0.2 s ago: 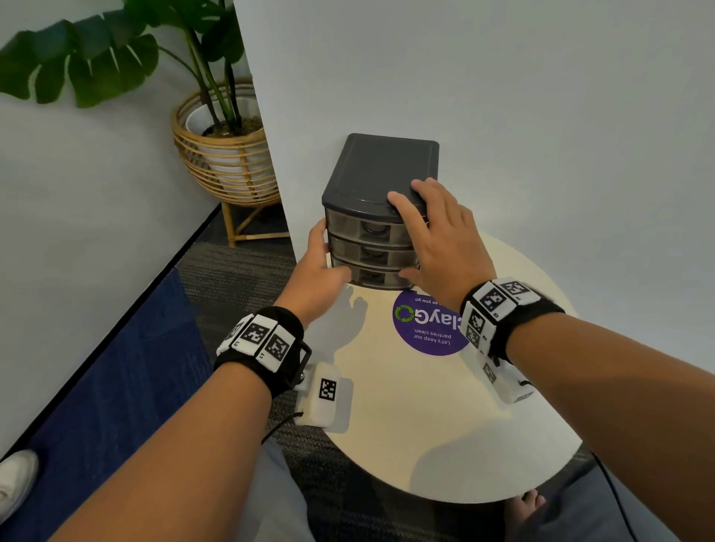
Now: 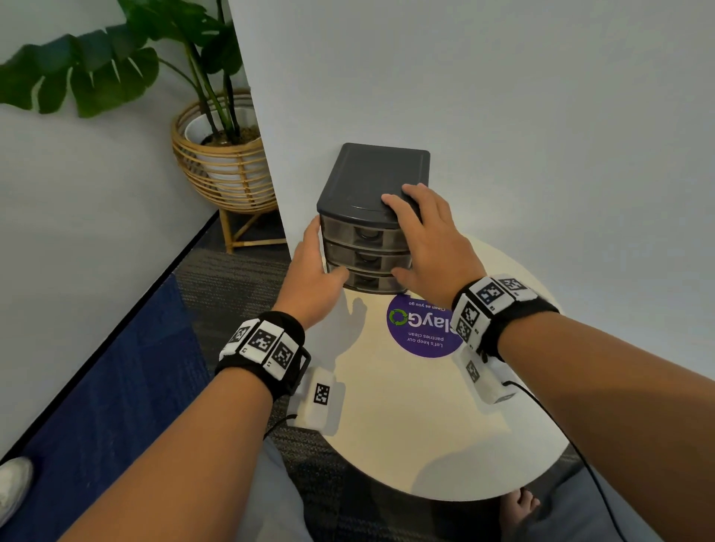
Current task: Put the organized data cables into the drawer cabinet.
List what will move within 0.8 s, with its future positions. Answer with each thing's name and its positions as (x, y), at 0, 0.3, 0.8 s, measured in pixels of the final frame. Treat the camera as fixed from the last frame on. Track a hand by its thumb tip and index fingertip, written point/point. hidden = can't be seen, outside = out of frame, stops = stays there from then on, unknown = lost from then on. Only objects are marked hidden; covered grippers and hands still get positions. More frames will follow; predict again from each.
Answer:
left hand: (349, 263)/(327, 209) (342, 251)/(325, 204) (355, 232)/(352, 189)
right hand: (392, 272)/(392, 198) (403, 268)/(391, 198) (407, 253)/(397, 192)

